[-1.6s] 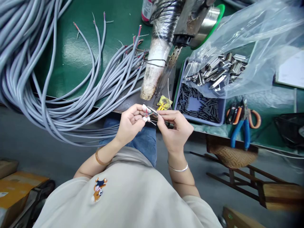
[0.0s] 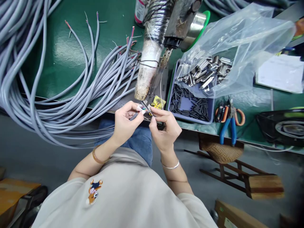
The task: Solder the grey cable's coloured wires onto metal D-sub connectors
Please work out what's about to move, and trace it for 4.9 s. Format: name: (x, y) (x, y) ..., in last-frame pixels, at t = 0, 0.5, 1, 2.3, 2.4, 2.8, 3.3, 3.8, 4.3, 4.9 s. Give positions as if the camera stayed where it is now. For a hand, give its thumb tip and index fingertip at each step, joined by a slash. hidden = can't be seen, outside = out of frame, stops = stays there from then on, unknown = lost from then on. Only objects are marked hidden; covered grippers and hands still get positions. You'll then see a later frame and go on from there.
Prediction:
metal D-sub connector: (147, 108) (147, 107) (147, 107) (145, 107) (145, 108) (151, 121) (147, 126) (146, 118) (143, 119) (146, 110)
grey cable with coloured wires: (134, 115) (134, 113) (134, 113) (133, 113) (133, 114) (137, 124) (135, 134) (130, 129) (130, 127) (133, 117)
thin solder wire: (161, 91) (159, 91) (159, 91) hidden hidden (159, 99) (160, 100) (163, 101) (164, 102) (164, 95)
left hand: (148, 112)/(141, 113) (149, 109)/(140, 110) (148, 109)/(139, 110) (144, 110)/(138, 111) (145, 112)/(138, 113) (151, 121)/(141, 120) (146, 134)/(147, 139) (137, 125)/(135, 121) (136, 126)/(134, 124) (147, 115)/(139, 115)
right hand: (152, 118)/(152, 122) (151, 115)/(151, 119) (151, 115)/(152, 119) (148, 114)/(149, 118) (149, 116)/(149, 120) (150, 125)/(153, 127) (149, 121)/(153, 126) (161, 122)/(162, 122) (147, 127)/(147, 131) (151, 119)/(152, 124)

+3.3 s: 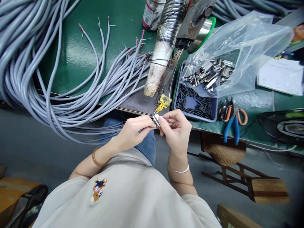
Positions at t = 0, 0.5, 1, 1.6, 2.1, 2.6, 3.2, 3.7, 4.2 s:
metal D-sub connector: (156, 120) (155, 113) (152, 114) (155, 106) stops
grey cable with coloured wires: (145, 129) (140, 124) (139, 122) (142, 113) (143, 108) (143, 108) (142, 110) stops
thin solder wire: (170, 96) (173, 97) (173, 98) (173, 92) (173, 87) (169, 87) stops
left hand: (156, 128)/(157, 133) (147, 119)/(144, 116) (145, 121)/(143, 120) (156, 111)/(148, 111) (155, 106)/(150, 107) (156, 106)/(149, 107) (153, 109)/(149, 110) (155, 105)/(149, 106) (154, 108)/(149, 109)
right hand: (159, 116)/(162, 121) (169, 118)/(171, 117) (156, 122)/(157, 125) (160, 115)/(161, 119) (160, 110)/(163, 112) (159, 110)/(161, 112) stops

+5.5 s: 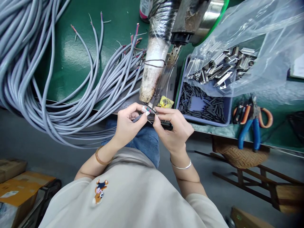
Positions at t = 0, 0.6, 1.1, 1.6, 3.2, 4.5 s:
metal D-sub connector: (151, 108) (151, 108) (151, 108) (151, 109) (155, 121) (149, 122)
grey cable with coloured wires: (137, 117) (138, 116) (137, 116) (138, 118) (140, 126) (136, 129)
left hand: (149, 114)/(146, 115) (152, 112)/(146, 114) (150, 113)/(145, 115) (148, 114)/(148, 116) (146, 127)/(145, 123) (145, 132)/(139, 127)

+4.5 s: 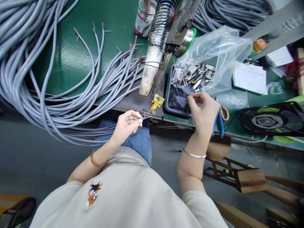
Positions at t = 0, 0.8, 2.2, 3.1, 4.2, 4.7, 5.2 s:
metal D-sub connector: (149, 113) (155, 112) (151, 111) (149, 102) stops
grey cable with coloured wires: (137, 119) (140, 123) (140, 120) (138, 109) (138, 105) stops
left hand: (146, 121)/(140, 118) (149, 123)/(145, 121) (153, 119)/(146, 120) (151, 108)/(142, 109) (152, 105)/(142, 105) stops
right hand: (187, 98)/(187, 99) (163, 117)/(160, 120) (157, 114)/(153, 110) (155, 109)/(157, 112) (153, 104)/(154, 107) stops

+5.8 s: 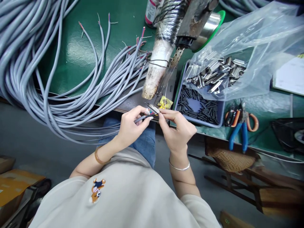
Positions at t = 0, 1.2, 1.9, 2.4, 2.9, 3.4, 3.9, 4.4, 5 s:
metal D-sub connector: (153, 110) (151, 106) (151, 106) (154, 133) hidden hidden hidden hidden hidden
grey cable with coloured wires: (140, 118) (139, 114) (139, 113) (143, 134) (129, 137) hidden hidden hidden hidden
grey cable with coloured wires: hidden hidden hidden hidden hidden hidden hidden (103, 91) (89, 83)
thin solder wire: hidden hidden hidden hidden (203, 125) (199, 133) (208, 130) (206, 131) (204, 133)
left hand: (151, 119)/(148, 117) (148, 112)/(148, 114) (147, 111)/(146, 113) (150, 136)/(150, 139) (137, 139)/(136, 140) (119, 94)/(120, 82) (101, 88)/(100, 80) (115, 94)/(116, 91) (72, 84)/(75, 81)

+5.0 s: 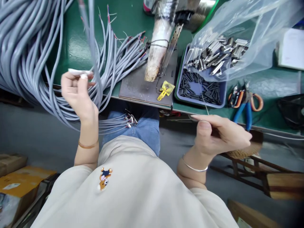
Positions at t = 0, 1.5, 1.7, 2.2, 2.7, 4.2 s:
grey cable with coloured wires: (94, 71) (96, 69) (90, 72) (147, 109) (144, 109) (152, 109)
thin solder wire: (205, 104) (205, 105) (204, 103) (194, 102) (173, 92) (174, 91)
left hand: (79, 72)/(82, 70) (97, 68)/(96, 68) (90, 71)/(87, 69) (157, 110)/(154, 108) (154, 109)/(147, 108) (156, 110)/(159, 111)
right hand: (199, 119)/(191, 116) (201, 122)/(190, 119) (203, 121)/(191, 117) (202, 113)/(189, 112) (155, 111)/(154, 112) (160, 108)/(161, 112)

